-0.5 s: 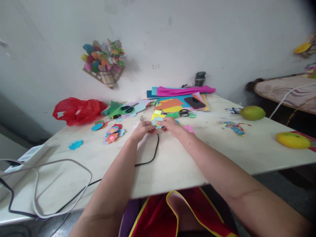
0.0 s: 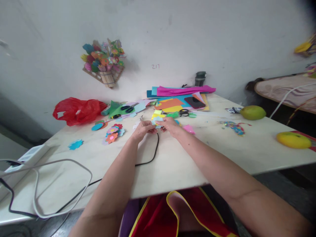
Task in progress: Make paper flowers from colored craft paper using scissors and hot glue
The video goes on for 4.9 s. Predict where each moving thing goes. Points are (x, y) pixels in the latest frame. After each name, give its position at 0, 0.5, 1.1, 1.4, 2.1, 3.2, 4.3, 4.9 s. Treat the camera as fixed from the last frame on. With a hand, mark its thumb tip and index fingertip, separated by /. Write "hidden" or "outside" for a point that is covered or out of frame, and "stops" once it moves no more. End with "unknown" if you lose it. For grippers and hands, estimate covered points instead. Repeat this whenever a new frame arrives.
left hand: (157, 125)/(155, 129) (157, 126)/(155, 127) (157, 124)/(154, 127) (156, 124)/(154, 127) (154, 122)/(151, 123) (155, 122)/(152, 123) (155, 121)/(149, 126) (151, 118)/(150, 124)

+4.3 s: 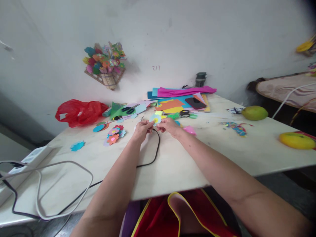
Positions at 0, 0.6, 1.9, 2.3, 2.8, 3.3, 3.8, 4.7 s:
light blue paper flower with yellow center: (156, 120) (156, 120) (151, 119) (153, 119) (117, 123) (116, 126) (114, 131) (114, 131)
left hand: (156, 122)/(150, 127) (152, 119)/(151, 126) (147, 117)/(146, 123) (150, 117)/(149, 122) (114, 121)/(113, 123) (111, 118)/(112, 119) (149, 120)/(149, 122) (156, 125)/(157, 127)
right hand: (156, 125)/(158, 128) (155, 125)/(158, 128) (167, 111)/(169, 119) (154, 126)/(153, 125) (163, 113)/(164, 118) (170, 109)/(173, 113) (175, 118)/(175, 118) (181, 110)/(180, 112)

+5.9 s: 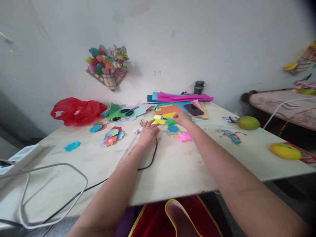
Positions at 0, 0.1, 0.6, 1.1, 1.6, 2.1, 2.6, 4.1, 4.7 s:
turquoise paper flower cutout: (173, 129) (173, 129) (173, 129) (172, 129) (172, 128) (168, 118) (159, 124) (147, 120) (144, 118)
left hand: (159, 132)/(161, 132) (156, 128)/(158, 129) (158, 131)/(159, 132) (159, 132)/(160, 133) (159, 133)/(161, 134) (157, 120)/(161, 127) (158, 122)/(157, 126) (149, 120)/(149, 118) (152, 120)/(147, 116)
right hand: (174, 119)/(173, 118) (174, 120)/(172, 119) (176, 128)/(174, 127) (175, 130)/(173, 129) (176, 124)/(174, 125) (169, 118)/(166, 118) (164, 119)/(163, 123) (160, 125)/(161, 120) (157, 125)/(158, 118)

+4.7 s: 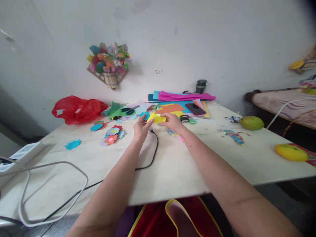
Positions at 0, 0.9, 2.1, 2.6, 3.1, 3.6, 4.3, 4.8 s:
right hand: (158, 124)/(159, 117) (161, 123)/(162, 117) (160, 120)/(159, 118) (161, 121)/(160, 120) (163, 122)/(161, 120) (163, 122)/(161, 122) (167, 115)/(168, 115) (163, 116)/(163, 117)

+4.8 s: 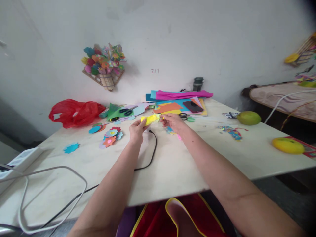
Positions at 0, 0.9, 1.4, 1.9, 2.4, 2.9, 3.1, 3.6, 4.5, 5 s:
turquoise paper flower cutout: hidden hidden hidden (143, 118) (149, 119) (150, 120) (149, 120) (151, 120) stops
small packet of yellow paper pieces: (150, 119) (151, 120) (151, 119) (160, 118) stops
right hand: (161, 115)/(161, 116) (159, 116)/(163, 120) (159, 115)/(161, 119) (166, 115)/(169, 117) (163, 118)/(163, 117) (164, 116)/(164, 120) (161, 119)/(165, 121) (164, 118)/(163, 119) (162, 117)/(165, 122) (161, 119)/(164, 122)

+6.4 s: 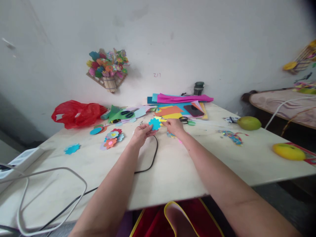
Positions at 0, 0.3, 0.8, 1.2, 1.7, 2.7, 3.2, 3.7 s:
black-handled scissors: (183, 120) (183, 120) (183, 120) (183, 120) (183, 120) (182, 120) (165, 114) (161, 119)
right hand: (163, 122)/(165, 126) (162, 125)/(162, 127) (160, 127)/(163, 128) (162, 132)/(160, 133) (163, 129)/(163, 130) (186, 121)/(182, 120) (161, 117)/(163, 116) (158, 125)/(159, 118)

